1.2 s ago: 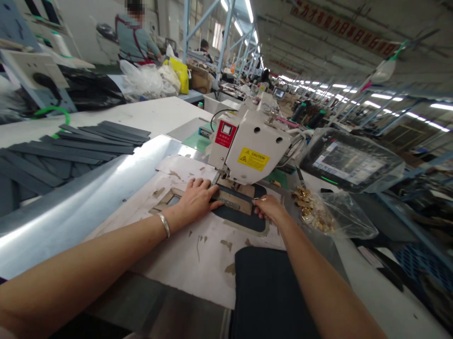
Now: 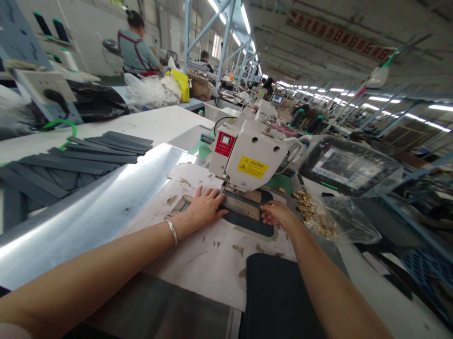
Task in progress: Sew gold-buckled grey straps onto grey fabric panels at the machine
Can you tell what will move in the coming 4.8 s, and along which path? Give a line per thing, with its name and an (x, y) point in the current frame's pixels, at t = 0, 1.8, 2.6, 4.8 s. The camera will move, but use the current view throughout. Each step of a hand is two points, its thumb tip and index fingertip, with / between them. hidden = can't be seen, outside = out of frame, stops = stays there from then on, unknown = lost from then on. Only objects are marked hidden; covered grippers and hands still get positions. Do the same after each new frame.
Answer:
grey fabric panel: (249, 215) outside outside outside
grey fabric panel: (280, 298) (280, 298) outside (262, 224)
grey fabric strap: (242, 199) hidden outside hidden
gold metal buckle: (263, 207) hidden outside hidden
left hand: (227, 211)/(226, 199) (277, 284)/(282, 259) (251, 272)/(255, 252) (258, 257)/(253, 239)
right hand: (259, 207)/(263, 208) outside (337, 332)/(355, 330) unknown

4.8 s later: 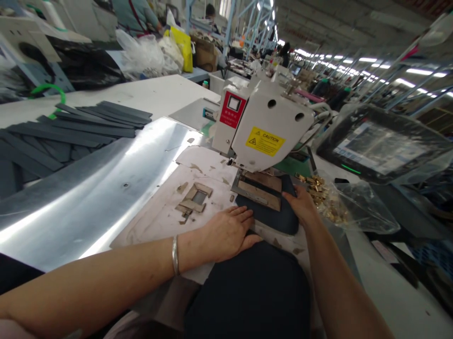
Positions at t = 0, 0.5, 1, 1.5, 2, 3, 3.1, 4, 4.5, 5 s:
grey fabric strap: hidden hidden hidden hidden hidden hidden hidden (93, 131) (192, 185) (248, 189)
grey fabric strap: hidden hidden hidden hidden hidden hidden hidden (77, 155) (183, 233) (183, 233)
left hand: (262, 240)/(257, 221) (264, 238)/(250, 222) (261, 239)/(251, 221) (260, 234)/(251, 222) (260, 233)/(251, 222) (261, 242)/(246, 228) (257, 234)/(242, 224) (92, 134)/(94, 134) (208, 165)/(205, 165) (252, 191)/(248, 196)

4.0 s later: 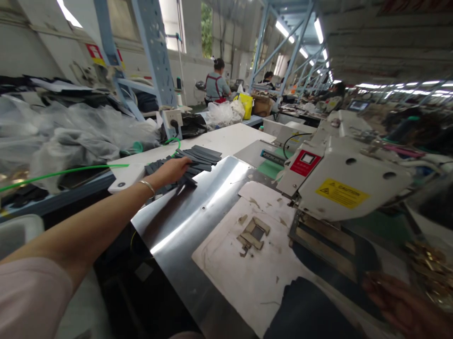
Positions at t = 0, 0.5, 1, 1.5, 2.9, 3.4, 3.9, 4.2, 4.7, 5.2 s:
grey fabric strap: (195, 167) (260, 220) (321, 238) (305, 240) (336, 246) stops
grey fabric strap: (183, 181) (250, 266) stops
gold metal buckle: hidden (356, 277) (348, 276) hidden (358, 259) (368, 259) (364, 264) stops
left hand: (194, 168)/(194, 168) (277, 205)/(272, 203) (327, 242)/(319, 247) (354, 285)/(360, 282) (332, 268)/(328, 240) stops

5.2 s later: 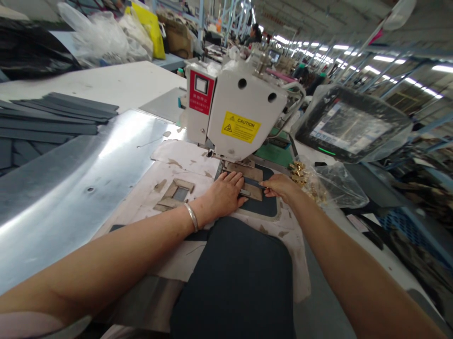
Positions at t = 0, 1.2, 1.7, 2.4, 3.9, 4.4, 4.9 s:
grey fabric panel: (252, 193) (255, 197) (241, 190) (207, 178) (248, 188) (303, 219) outside
grey fabric panel: (237, 277) (237, 277) (237, 277) (237, 277) (237, 277) (237, 277) (245, 298)
grey fabric strap: (251, 181) (243, 180) (233, 178) (206, 167) (244, 178) (306, 215) hidden
grey fabric strap: (160, 233) (160, 233) (160, 233) (160, 233) (180, 236) (195, 200) (232, 226)
gold metal buckle: (266, 188) (264, 187) (255, 186) (227, 175) (264, 186) (326, 220) hidden
left hand: (246, 199)/(244, 180) (231, 190)/(225, 176) (219, 187)/(214, 174) (190, 176)/(186, 163) (183, 242)/(186, 229) (191, 202)/(200, 196) (231, 233)/(236, 225)
right hand: (259, 185)/(264, 183) (264, 187)/(265, 188) (254, 184)/(255, 185) (228, 174)/(228, 175) (263, 184)/(266, 185) (324, 217)/(331, 226) (343, 282)/(335, 265)

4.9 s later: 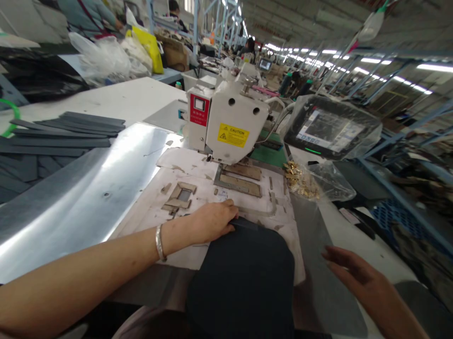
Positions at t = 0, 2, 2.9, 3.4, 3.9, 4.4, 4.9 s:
grey fabric panel: (244, 278) (245, 187) stops
grey fabric strap: (230, 218) (214, 214) (215, 211) (214, 211) (214, 208) (209, 204) (212, 209)
gold metal buckle: hidden hidden hidden hidden (288, 166) (259, 190) (255, 199)
left hand: (231, 227)/(235, 220) (228, 221)/(232, 206) (233, 215)/(235, 208) (231, 214)/(232, 208) (227, 211)/(222, 205) (227, 197)/(230, 201) (228, 200)/(233, 203)

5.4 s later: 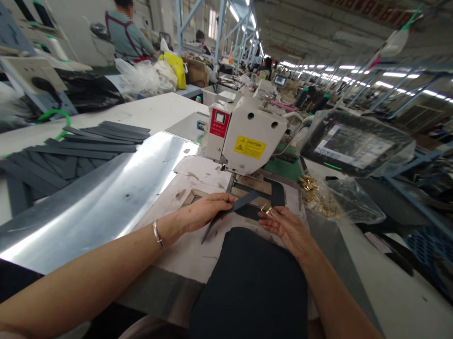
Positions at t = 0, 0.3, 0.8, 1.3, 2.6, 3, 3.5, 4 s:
grey fabric strap: (228, 210) (228, 215) (232, 217) (230, 218) (260, 196) stops
gold metal buckle: (266, 210) (268, 211) (270, 218) (268, 219) (276, 203) (273, 198) (270, 198) (274, 197)
left hand: (236, 206)/(241, 206) (237, 211)/(241, 208) (242, 213)/(242, 212) (240, 213)/(242, 212) (261, 209)/(263, 191) stops
right hand: (271, 211)/(270, 210) (271, 212)/(268, 210) (271, 214)/(271, 217) (269, 215)/(267, 218) (269, 196)/(277, 201) (268, 192)/(274, 196) (264, 195)/(274, 199) (267, 192)/(275, 192)

